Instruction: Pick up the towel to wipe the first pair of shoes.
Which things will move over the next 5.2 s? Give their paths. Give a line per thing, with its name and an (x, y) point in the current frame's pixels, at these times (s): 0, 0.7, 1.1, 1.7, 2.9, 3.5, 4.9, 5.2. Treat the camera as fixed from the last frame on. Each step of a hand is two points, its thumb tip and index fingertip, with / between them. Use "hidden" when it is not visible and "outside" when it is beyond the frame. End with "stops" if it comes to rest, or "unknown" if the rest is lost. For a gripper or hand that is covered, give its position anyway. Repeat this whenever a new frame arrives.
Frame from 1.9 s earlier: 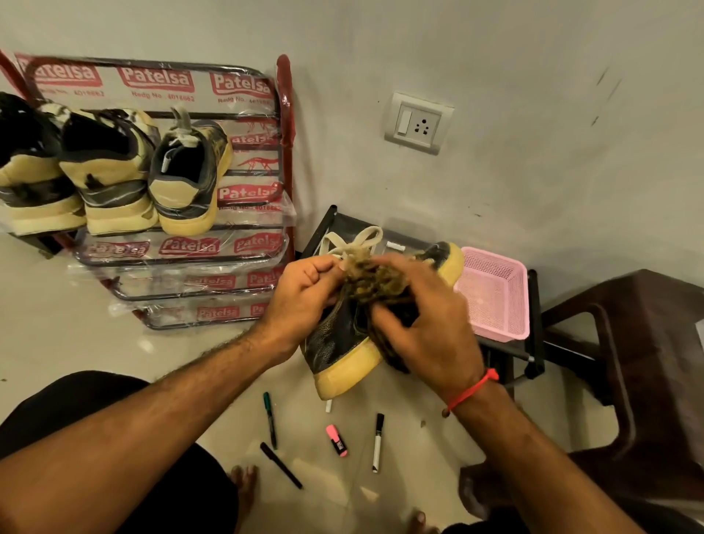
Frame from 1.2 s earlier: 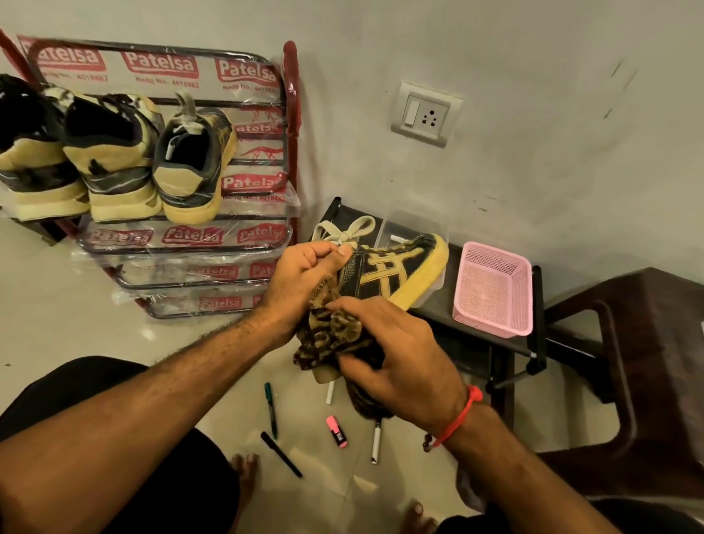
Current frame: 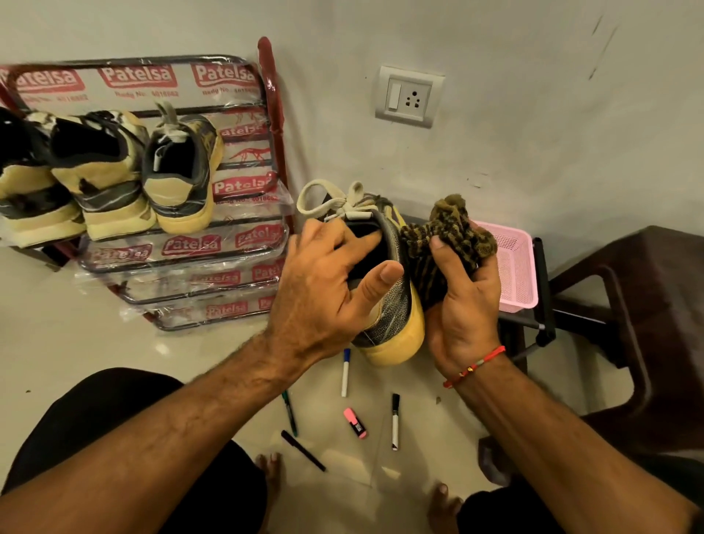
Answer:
black and yellow sneaker: (377, 275) (405, 272) (385, 275) (380, 300) (357, 293) (357, 282) (362, 293) (358, 296)
brown striped towel: (445, 244) (470, 231) (450, 215) (391, 274) (370, 294) (362, 306) (406, 273) (394, 283)
left hand: (392, 257)/(380, 240) (411, 325)/(413, 323) (369, 232)/(379, 227) (365, 247)/(385, 251) (348, 236)/(358, 262) (350, 234)/(358, 264) stops
right hand: (432, 246)/(448, 223) (453, 228)/(463, 213) (423, 237)/(434, 188) (403, 277)/(400, 228) (390, 292)/(385, 248) (375, 311)/(366, 263) (397, 284)/(385, 265) (392, 285)/(382, 269)

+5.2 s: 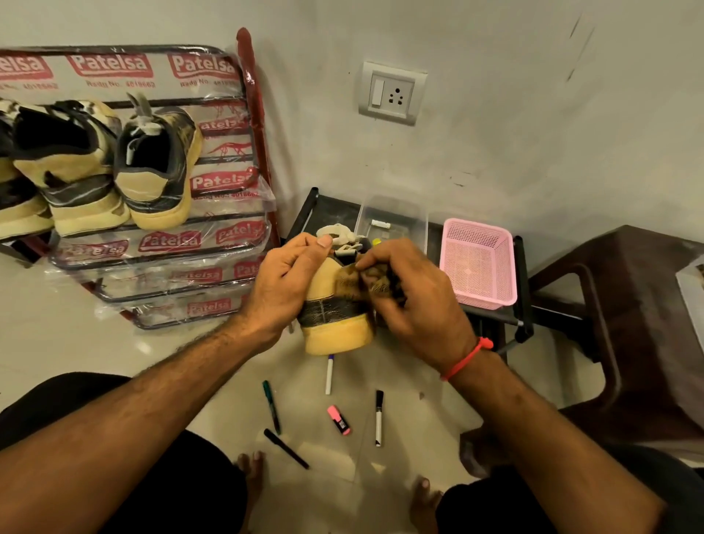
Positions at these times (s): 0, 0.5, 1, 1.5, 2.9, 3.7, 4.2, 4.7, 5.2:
black and yellow sneaker: (337, 295) (341, 308) (334, 301) (331, 301) (351, 326) (323, 349) (316, 334) (342, 289) (339, 314)
brown striped towel: (372, 282) (398, 267) (363, 295) (346, 315) (404, 276) (399, 305) (404, 305) (337, 293) (382, 247)
left hand: (329, 238)/(333, 265) (330, 247)/(339, 280) (329, 238)/(328, 266) (326, 239)/(328, 270) (344, 258)/(331, 295) (346, 286)/(336, 323) (336, 287)/(321, 307) (305, 238)/(318, 249) (344, 255)/(343, 265)
right hand: (370, 285)/(360, 268) (396, 264)/(390, 244) (367, 292)/(357, 277) (363, 302)/(349, 286) (397, 265)/(393, 254) (385, 266)/(390, 251) (397, 260)/(399, 247) (354, 317)/(342, 278) (391, 257)/(390, 219)

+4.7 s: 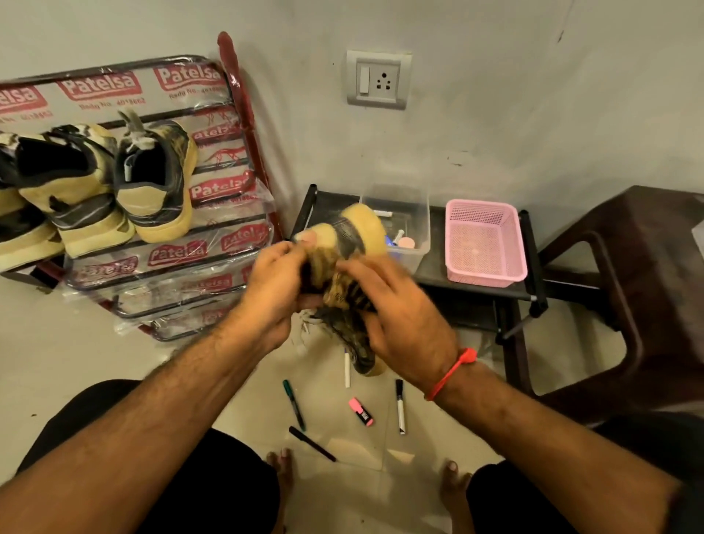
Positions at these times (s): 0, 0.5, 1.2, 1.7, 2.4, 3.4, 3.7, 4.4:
black and yellow sneaker: (347, 281) (345, 305) (348, 295) (337, 316) (348, 324) (349, 290) (331, 317) (332, 253)
brown striped towel: (341, 284) (382, 234) (392, 246) (370, 331) (364, 277) (363, 281) (373, 300) (379, 301)
left hand: (304, 234)/(319, 243) (344, 246)/(344, 256) (353, 252)/(344, 260) (310, 240)/(315, 253) (339, 252)/(341, 266) (320, 234)/(325, 252) (311, 236)/(319, 253) (350, 264)/(346, 261)
right hand: (360, 306)/(345, 269) (392, 243)/(386, 205) (385, 254)/(387, 223) (346, 332)/(346, 303) (361, 287)/(361, 260) (368, 261)/(360, 238) (363, 283)/(357, 260) (375, 272)/(369, 255)

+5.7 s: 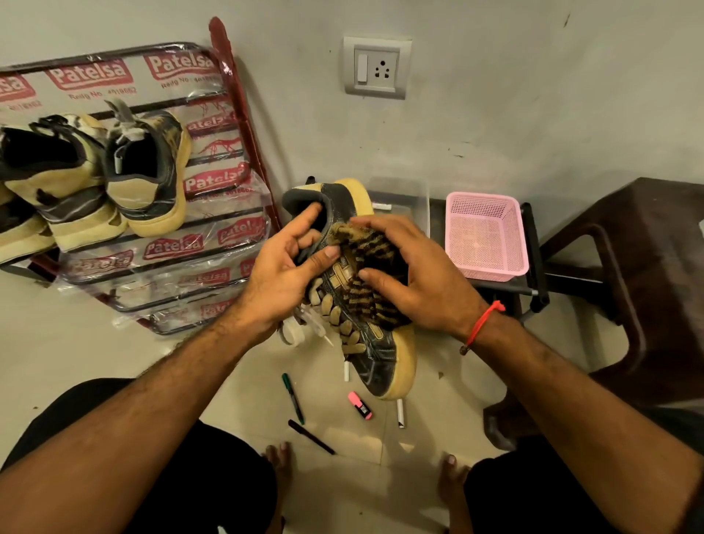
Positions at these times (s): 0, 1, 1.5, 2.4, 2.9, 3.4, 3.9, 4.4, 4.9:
black and yellow sneaker: (352, 288) (347, 303) (318, 269) (344, 302) (311, 284) (343, 311) (325, 291) (308, 279) (350, 314)
brown striped towel: (372, 275) (355, 286) (349, 333) (377, 283) (373, 342) (364, 280) (354, 274) (362, 310) (365, 295)
left hand: (331, 251)/(313, 206) (331, 240)/(329, 212) (303, 230)/(300, 202) (329, 248)/(332, 216) (289, 236)/(286, 210) (325, 253)/(326, 227) (297, 234)/(294, 210) (277, 227)/(271, 204) (328, 254)/(331, 228)
right hand: (361, 273)/(357, 222) (354, 257)/(347, 227) (358, 305)/(337, 281) (390, 263)/(366, 240) (371, 326)/(343, 316) (378, 267)/(360, 253) (355, 286)/(340, 246) (347, 316)/(333, 297) (353, 269)/(347, 247)

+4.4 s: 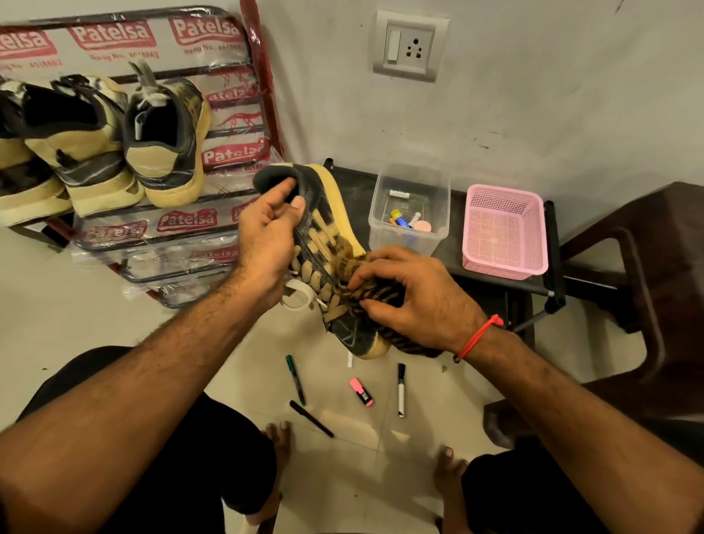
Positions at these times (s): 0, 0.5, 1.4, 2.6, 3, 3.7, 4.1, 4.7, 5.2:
black and yellow sneaker: (324, 262) (366, 301) (377, 302) (358, 304) (346, 299) (355, 307) (348, 299) (350, 264) (333, 234)
brown striped towel: (380, 297) (385, 282) (392, 280) (407, 234) (393, 305) (409, 240) (386, 302) (412, 242) (398, 234)
left hand: (298, 205)/(293, 182) (348, 237)/(353, 211) (356, 239)/(366, 211) (348, 230)/(362, 211) (327, 222)/(338, 207) (350, 231)/(365, 214) (336, 225)/(348, 210) (323, 213)/(330, 241) (303, 198)/(307, 215)
right hand: (364, 302)/(352, 281) (375, 254)/(370, 231) (382, 240)/(377, 217) (382, 254)/(394, 198) (365, 294)/(357, 266) (413, 226)/(407, 203) (363, 299)/(353, 284) (407, 242)/(409, 221) (403, 252)/(403, 215)

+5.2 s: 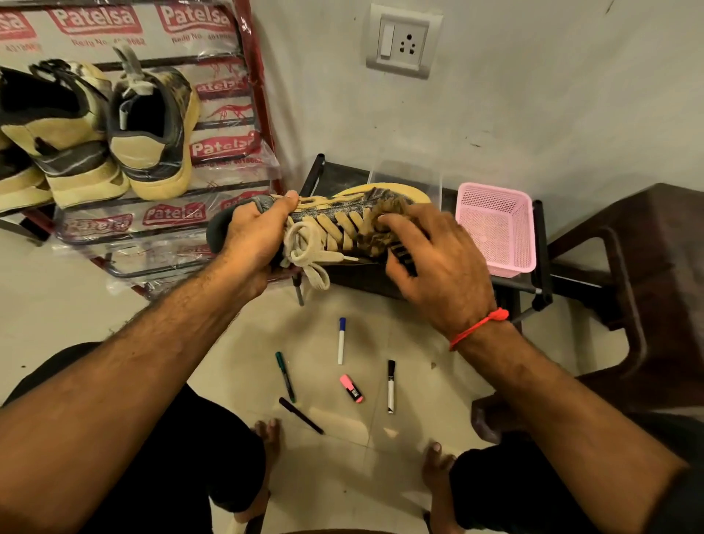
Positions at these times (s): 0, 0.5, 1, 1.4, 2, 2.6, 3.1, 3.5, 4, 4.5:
black and yellow sneaker: (324, 229) (336, 237) (348, 253) (338, 236) (339, 237) (342, 233) (342, 236) (336, 232) (355, 226) (379, 239)
brown striped towel: (391, 229) (408, 224) (378, 244) (388, 239) (391, 232) (429, 226) (382, 239) (435, 245) (436, 248) (471, 234)
left hand: (294, 192)/(299, 210) (311, 221)/(312, 229) (321, 219)/(325, 239) (311, 205)/(317, 228) (328, 200)/(329, 232) (325, 196)/(326, 226) (320, 198)/(327, 226) (314, 190)/(316, 212) (343, 226)/(308, 207) (360, 257)/(345, 234)
right hand: (395, 248)/(396, 211) (397, 246)/(400, 219) (372, 259)/(372, 230) (379, 252)/(380, 226) (384, 241)/(384, 216) (424, 217)/(426, 196) (386, 243)/(386, 219) (432, 213)/(431, 199) (424, 237)/(426, 200) (453, 227)/(456, 187)

